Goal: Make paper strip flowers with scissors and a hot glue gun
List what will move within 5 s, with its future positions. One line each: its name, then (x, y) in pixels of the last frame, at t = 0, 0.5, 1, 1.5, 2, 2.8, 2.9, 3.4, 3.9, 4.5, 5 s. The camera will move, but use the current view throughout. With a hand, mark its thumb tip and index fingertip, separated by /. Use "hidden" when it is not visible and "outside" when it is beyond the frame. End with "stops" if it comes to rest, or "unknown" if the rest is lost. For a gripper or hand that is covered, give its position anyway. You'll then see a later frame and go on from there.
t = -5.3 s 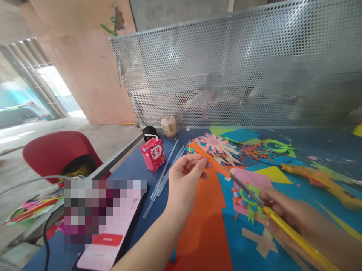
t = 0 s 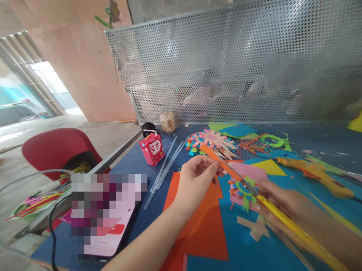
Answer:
yellow and red handled scissors: hidden hidden (267, 205) (266, 205) (267, 206) (267, 205) (267, 205) (267, 205) (267, 204) (267, 202) (278, 175)
orange paper strip: (219, 162) (222, 165) (223, 166) (223, 167) (224, 167) (226, 169) (229, 171) (233, 174) (236, 177) (236, 179) (221, 167)
left hand: (221, 161)/(219, 168) (218, 160)/(218, 169) (219, 161)/(219, 171) (218, 161)/(220, 172) (219, 160)/(222, 173) (224, 163)/(226, 177) (226, 165)/(229, 180) (225, 166)/(230, 181) (230, 168)/(233, 184) (232, 170)/(233, 186) (222, 168)/(220, 171)

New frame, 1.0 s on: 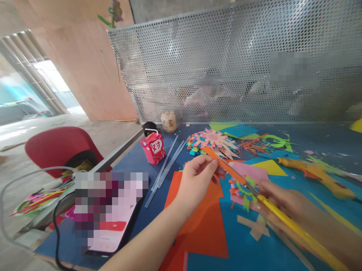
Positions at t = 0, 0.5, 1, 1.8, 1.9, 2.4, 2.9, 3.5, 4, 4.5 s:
yellow and red handled scissors: (268, 205) (267, 205) (268, 205) (267, 204) (268, 204) (268, 204) (268, 204) (268, 202) (279, 175) (266, 194)
orange paper strip: (224, 165) (225, 166) (225, 166) (227, 168) (230, 171) (234, 173) (237, 176) (237, 178) (222, 166) (218, 163)
left hand: (220, 160)/(220, 170) (219, 160)/(222, 171) (220, 159)/(223, 172) (226, 162)/(227, 176) (227, 164)/(230, 179) (226, 165)/(231, 180) (231, 167)/(234, 183) (233, 169)/(234, 184) (223, 167)/(221, 170) (217, 161)/(215, 164)
right hand: (246, 200)/(263, 208) (247, 202)/(265, 207) (246, 202)/(266, 209) (249, 198)/(266, 208) (249, 198)/(264, 208) (248, 200)/(263, 207) (244, 198)/(265, 207) (246, 197)/(262, 203) (258, 168)/(276, 178) (252, 189)/(255, 183)

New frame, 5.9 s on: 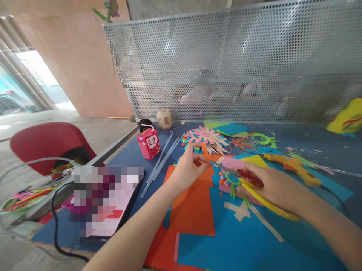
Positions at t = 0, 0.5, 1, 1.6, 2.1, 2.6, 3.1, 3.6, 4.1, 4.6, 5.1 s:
yellow and red handled scissors: (249, 184) (250, 184) (250, 183) (251, 182) (251, 183) (251, 183) (251, 183) (249, 186) (277, 170) (279, 168) (279, 163)
orange paper strip: (206, 154) (208, 151) (214, 149) (216, 151) (217, 150) (217, 149) (219, 148) (219, 154) (219, 159) stops
left hand: (210, 164)/(204, 149) (208, 161)/(202, 148) (205, 157)/(201, 146) (205, 157)/(202, 146) (207, 157)/(204, 147) (208, 158)/(204, 148) (207, 158)/(204, 149) (195, 170)/(199, 161) (212, 167)/(218, 150) (216, 149)/(216, 136) (239, 129)/(234, 126)

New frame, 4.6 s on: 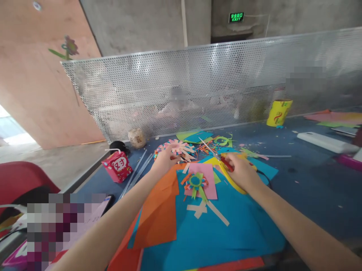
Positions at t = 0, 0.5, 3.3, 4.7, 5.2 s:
yellow and red handled scissors: (225, 166) (224, 163) (223, 164) (229, 182) (232, 184)
yellow hot glue gun: (244, 159) (244, 159) (244, 159) (244, 159) (236, 156)
left hand: (180, 161)/(180, 149) (200, 139)/(197, 136) unknown
right hand: (217, 166)/(227, 166) (220, 162)/(227, 163) (218, 162)/(226, 164) (225, 179)/(230, 175) (239, 161)/(244, 160)

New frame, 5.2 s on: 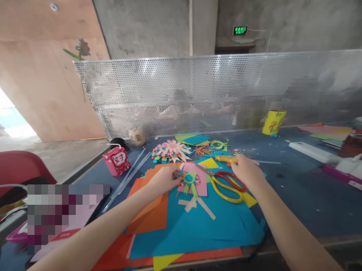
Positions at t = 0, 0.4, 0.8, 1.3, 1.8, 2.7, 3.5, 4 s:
yellow hot glue gun: (230, 160) (229, 160) (227, 160) (209, 139) (201, 155) (203, 155) (201, 155) (200, 156)
left hand: (181, 178)/(182, 176) (177, 181)/(181, 180) (171, 175)/(173, 175) (166, 171)/(167, 171) (171, 174)/(171, 172) stops
right hand: (231, 163)/(235, 163) (231, 164)/(238, 162) (229, 164)/(233, 162) (209, 150)/(216, 144) (202, 167)/(210, 160) (204, 166)/(210, 163) stops

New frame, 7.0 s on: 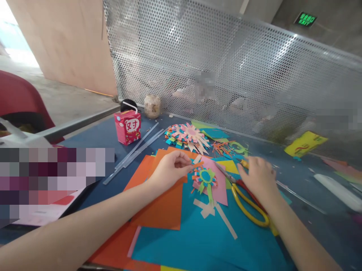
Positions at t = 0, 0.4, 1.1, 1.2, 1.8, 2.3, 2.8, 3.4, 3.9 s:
orange paper strip: (198, 165) (198, 165) (202, 164) (202, 163) (201, 162) (196, 159) (200, 171) (207, 176) (209, 181)
yellow hot glue gun: (247, 163) (258, 172) stops
paper flower with green ring and blue center: (205, 176) (204, 176) (212, 182) (215, 181) (223, 178) (225, 177) (227, 174) (225, 178) (221, 179)
left hand: (194, 167)/(188, 163) (195, 167)/(189, 164) (197, 168)/(191, 163) (197, 167)/(192, 162) (199, 168)/(195, 163) (195, 161)/(192, 159) (201, 173)/(201, 168) (205, 177)/(205, 176) (207, 181)/(208, 167)
right hand: (239, 165)/(242, 162) (211, 179)/(209, 167) (219, 172)/(219, 174) (220, 170)/(222, 172) (224, 178)/(223, 166) (226, 175)/(224, 169) (229, 178)/(226, 170) (228, 182)/(223, 172) (223, 184)/(222, 174)

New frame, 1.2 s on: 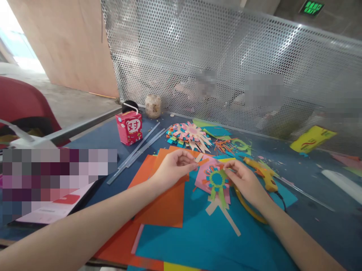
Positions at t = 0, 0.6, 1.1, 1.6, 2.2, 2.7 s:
orange paper strip: (203, 162) (202, 160) (197, 158) (201, 169) (208, 174) (210, 179)
paper flower with green ring and blue center: (217, 179) (224, 176) (226, 174) (228, 172) (225, 176) (221, 177)
left hand: (198, 166)/(192, 161) (200, 166)/(196, 162) (196, 160)/(193, 158) (202, 171)/(202, 166) (206, 175)/(206, 174) (208, 179)/(209, 166)
right hand: (221, 168)/(223, 170) (225, 176)/(225, 164) (228, 173)/(225, 167) (230, 176)/(228, 168) (229, 180)/(225, 170) (225, 182)/(224, 172)

